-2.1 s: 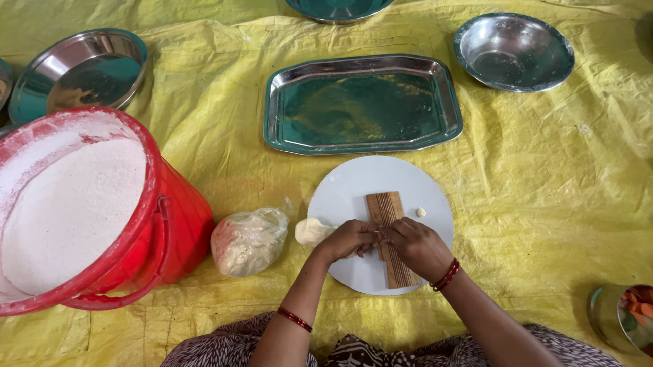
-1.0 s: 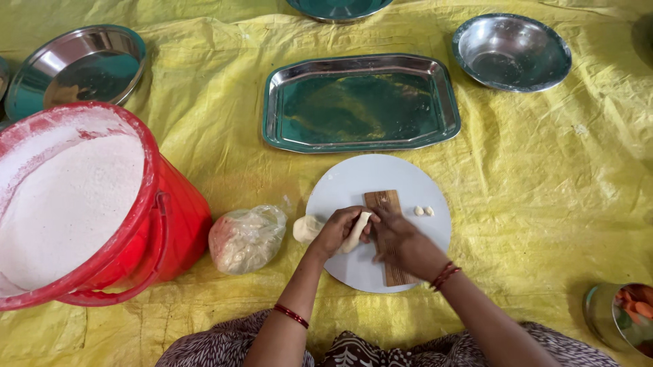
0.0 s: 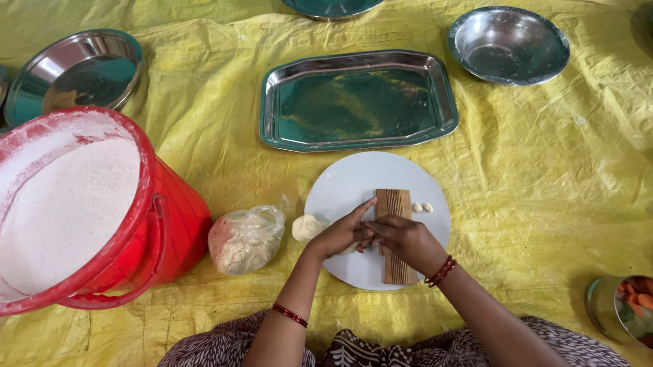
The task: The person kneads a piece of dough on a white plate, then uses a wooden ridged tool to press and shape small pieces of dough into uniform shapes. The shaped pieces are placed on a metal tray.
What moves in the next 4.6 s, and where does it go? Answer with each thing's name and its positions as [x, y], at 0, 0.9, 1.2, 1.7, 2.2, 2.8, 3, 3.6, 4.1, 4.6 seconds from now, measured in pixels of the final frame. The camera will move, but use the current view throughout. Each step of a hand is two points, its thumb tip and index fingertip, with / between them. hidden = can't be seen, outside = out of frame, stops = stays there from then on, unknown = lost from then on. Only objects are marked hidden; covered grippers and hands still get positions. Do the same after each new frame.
dough roll: [350, 247] [349, 248] [350, 244] [352, 241] [348, 222] [325, 228] [318, 230] [318, 228] [365, 244] [361, 243]
small dough piece: hidden [381, 241] [438, 193] [422, 196] stops
left hand: [375, 232]/[377, 198] [377, 239]/[385, 202] [370, 220]/[373, 197] [368, 221]/[370, 196] [350, 200]/[351, 170] [350, 211]/[347, 177] [295, 197]/[293, 176] [289, 202]/[288, 174] [382, 232]/[383, 238] [380, 234]/[374, 245]
right hand: [382, 242]/[370, 226] [385, 235]/[384, 236] [447, 191]/[443, 197] [438, 193]/[440, 192] [374, 186]/[366, 170] [362, 183]/[342, 169] [333, 235]/[323, 209] [316, 240]/[318, 216] [380, 247]/[377, 231] [388, 238]/[380, 229]

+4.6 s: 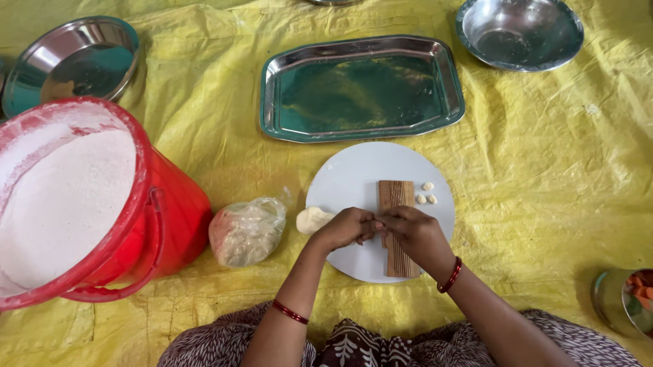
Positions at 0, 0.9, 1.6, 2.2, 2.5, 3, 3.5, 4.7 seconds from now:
ridged wooden board: [399, 228] [399, 228] [383, 222] [378, 212] stops
dough roll: [361, 234] [354, 233] [350, 227] [348, 228] [346, 229] [345, 226] [346, 226] [358, 233]
small dough piece: hidden [451, 185] [442, 203] [439, 194] stops
left hand: [380, 225]/[375, 236] [369, 208]/[362, 222] [359, 197]/[360, 211] [355, 195]/[357, 210] [356, 196]/[357, 212] [354, 197]/[355, 212] [356, 197]/[358, 212] [379, 222]/[383, 224]
right hand: [388, 229]/[380, 219] [463, 180]/[455, 187] [384, 241]/[392, 211] [432, 201]/[439, 192] [400, 216]/[397, 206] [408, 206]/[407, 197] [444, 195]/[441, 184] [377, 224]/[374, 216]

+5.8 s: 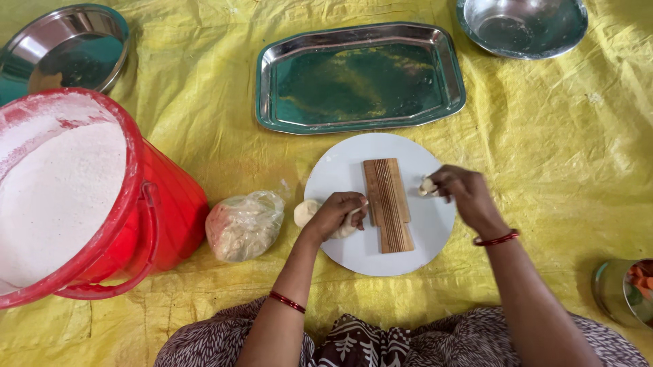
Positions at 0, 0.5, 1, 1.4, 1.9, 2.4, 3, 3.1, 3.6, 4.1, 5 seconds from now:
left hand: [363, 200]/[365, 211] [371, 203]/[379, 202] [378, 217]/[373, 181] [374, 219]/[374, 184] [368, 211]/[374, 182] [370, 209]/[375, 184] [368, 208]/[369, 179] [368, 208]/[369, 180] [370, 209]/[371, 180] [370, 210]/[373, 181] [366, 203]/[359, 172]
right hand: [446, 179]/[431, 185] [425, 181]/[425, 178] [379, 219]/[375, 208] [385, 223]/[371, 211] [433, 187]/[423, 197] [440, 182]/[454, 183] [454, 224]/[456, 211] [451, 214]/[457, 207] [457, 202]/[457, 179] [457, 180]/[459, 171] [369, 231]/[364, 214]

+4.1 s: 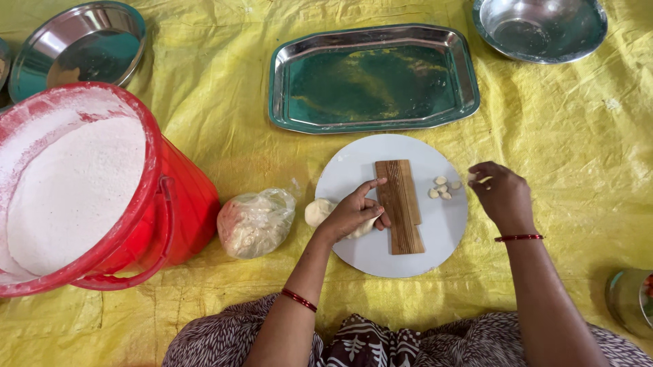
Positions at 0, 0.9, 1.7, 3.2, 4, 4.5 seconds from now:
dough roll: [364, 226] [365, 231] [377, 219] [366, 226] [364, 229] hidden
left hand: [383, 210]/[386, 181] [378, 203]/[372, 172] [390, 223]/[384, 228] [386, 209]/[387, 223] [381, 198]/[381, 176] [384, 208]/[392, 191]
right hand: [471, 182]/[473, 173] [381, 231]/[378, 214] [393, 220]/[389, 212] [459, 173]/[459, 167] [389, 225]/[375, 221] [388, 225]/[375, 206]

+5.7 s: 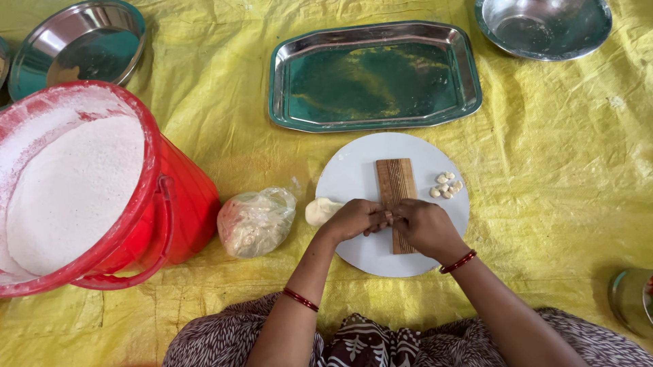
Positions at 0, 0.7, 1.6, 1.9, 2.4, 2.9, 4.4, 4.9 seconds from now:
dough roll: hidden hidden [336, 213] [337, 213] [338, 213] [372, 219] [393, 215] [393, 205]
left hand: [391, 215]/[385, 228] [385, 201]/[380, 219] [314, 190]/[324, 143] [352, 179]/[354, 160] [305, 173]/[303, 154] [358, 179]/[345, 150] [396, 205]/[399, 196] [390, 208]/[385, 208]
right hand: [396, 224]/[395, 216] [446, 182]/[451, 177] [348, 189]/[345, 152] [377, 159]/[372, 138] [373, 235]/[340, 185] [385, 185]/[357, 157] [397, 220]/[393, 205] [399, 212]/[396, 202]

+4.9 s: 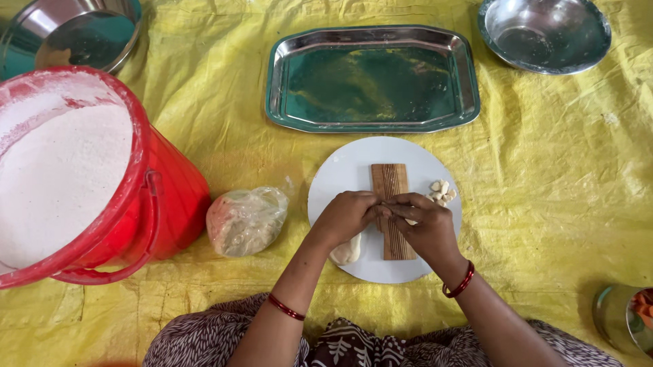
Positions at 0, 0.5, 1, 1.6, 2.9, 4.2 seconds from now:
dough roll: [386, 208] [382, 210] [374, 211] [370, 200] hidden hidden
left hand: [382, 211]/[377, 211] [386, 213]/[391, 202] [379, 215]/[377, 215] [373, 202]/[373, 209] [378, 215]/[376, 220] [375, 205]/[359, 163]
right hand: [391, 216]/[389, 205] [391, 218]/[388, 205] [384, 222]/[381, 209] [442, 192]/[440, 189] [387, 224]/[374, 215] [401, 201]/[402, 186]

